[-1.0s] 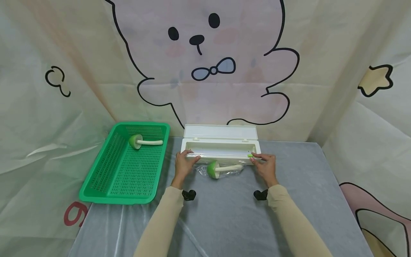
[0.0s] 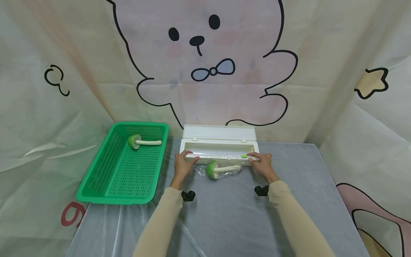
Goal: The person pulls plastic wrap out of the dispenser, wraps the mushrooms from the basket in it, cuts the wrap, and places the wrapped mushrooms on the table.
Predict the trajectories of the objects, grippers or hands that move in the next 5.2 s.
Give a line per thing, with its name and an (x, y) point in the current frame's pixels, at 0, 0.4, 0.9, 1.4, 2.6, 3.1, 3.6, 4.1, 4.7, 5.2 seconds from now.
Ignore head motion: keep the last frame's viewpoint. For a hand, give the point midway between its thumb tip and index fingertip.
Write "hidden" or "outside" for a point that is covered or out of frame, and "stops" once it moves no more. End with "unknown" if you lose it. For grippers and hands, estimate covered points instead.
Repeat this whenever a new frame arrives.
small green cutter slider: (244, 156) (244, 156) (244, 156) (244, 156) (243, 155) (242, 155) (240, 156) (235, 156) (231, 155) (222, 155)
left hand: (198, 156) (199, 151) (232, 152) (246, 155) (246, 156) (244, 156) (244, 156) (239, 156) (234, 156) (225, 155)

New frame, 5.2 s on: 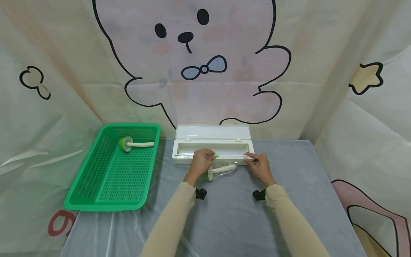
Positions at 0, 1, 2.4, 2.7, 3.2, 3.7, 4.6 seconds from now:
green-capped toy mushroom: (216, 171) (216, 171) (216, 171) (216, 171) (216, 171) (207, 181) (202, 191)
small green cutter slider: (216, 156) (193, 155) (175, 155) stops
clear plastic wrap sheet: (219, 171) (219, 171) (219, 171) (219, 171) (214, 172) (215, 175) (215, 180)
left hand: (219, 156) (196, 155) (178, 152) (178, 152) (187, 165) (202, 174) (212, 173)
right hand: (247, 158) (248, 158) (247, 157) (249, 155) (240, 168) (233, 174) (228, 179)

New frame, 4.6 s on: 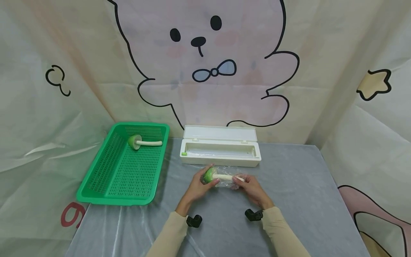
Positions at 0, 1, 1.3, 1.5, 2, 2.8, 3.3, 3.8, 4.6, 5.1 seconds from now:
clear plastic wrap sheet: (224, 177) (224, 179) (224, 178) (223, 179) (222, 180) (222, 179) (222, 181) (221, 181) (217, 183) (226, 177)
left hand: (219, 173) (221, 170) (223, 173) (221, 173) (221, 175) (220, 171) (220, 169) (219, 169) (216, 174) (176, 153)
right hand: (234, 180) (230, 177) (231, 177) (229, 180) (227, 181) (229, 179) (228, 181) (228, 182) (225, 187) (237, 183)

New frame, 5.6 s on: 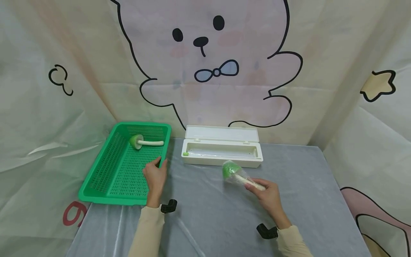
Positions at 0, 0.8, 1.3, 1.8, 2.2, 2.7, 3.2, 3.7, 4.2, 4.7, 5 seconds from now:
green-capped toy mushroom: (238, 176) (287, 169) (309, 171) (311, 166) (310, 167) (309, 166) (309, 167) (304, 169) stops
clear plastic wrap sheet: (239, 176) (287, 170) (309, 172) (311, 167) (310, 168) (309, 167) (309, 169) (305, 171) stops
left hand: (165, 158) (165, 159) (166, 159) (166, 159) (166, 159) (165, 159) (166, 159) (166, 159) (166, 159) (168, 156) (186, 153)
right hand: (250, 183) (297, 180) (320, 179) (321, 172) (320, 175) (317, 176) (321, 178) (319, 177) (296, 178) (269, 176) (261, 169)

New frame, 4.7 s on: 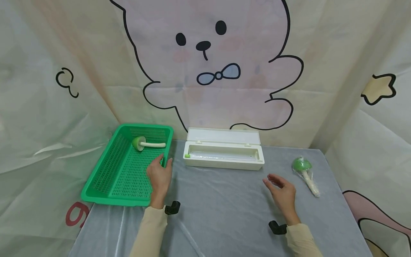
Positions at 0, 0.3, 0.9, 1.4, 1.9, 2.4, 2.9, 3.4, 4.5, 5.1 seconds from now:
clear plastic wrap sheet: hidden hidden (225, 157) (225, 157) (225, 156) (226, 151) (227, 151) (228, 148) (229, 144) (230, 143)
left hand: (170, 157) (188, 155) (201, 155) (201, 157) (202, 151) (201, 145) (202, 143) (202, 141) (200, 134) (199, 131)
right hand: (270, 178) (263, 171) (255, 161) (254, 162) (257, 158) (259, 150) (261, 148) (263, 146) (268, 141) (272, 139)

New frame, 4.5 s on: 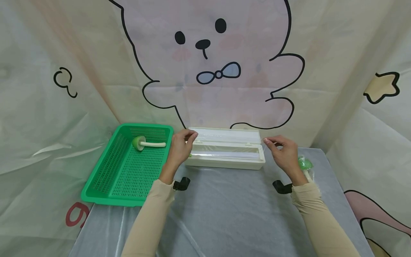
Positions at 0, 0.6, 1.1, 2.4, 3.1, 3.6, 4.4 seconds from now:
clear plastic wrap sheet: (229, 144) (230, 143) (231, 142) (231, 151) (225, 189) (224, 192) (224, 195)
left hand: (199, 134) (199, 131) (198, 128) (194, 144) (199, 202) (199, 213) (197, 210)
right hand: (269, 140) (273, 139) (277, 137) (281, 156) (260, 207) (252, 223) (256, 226)

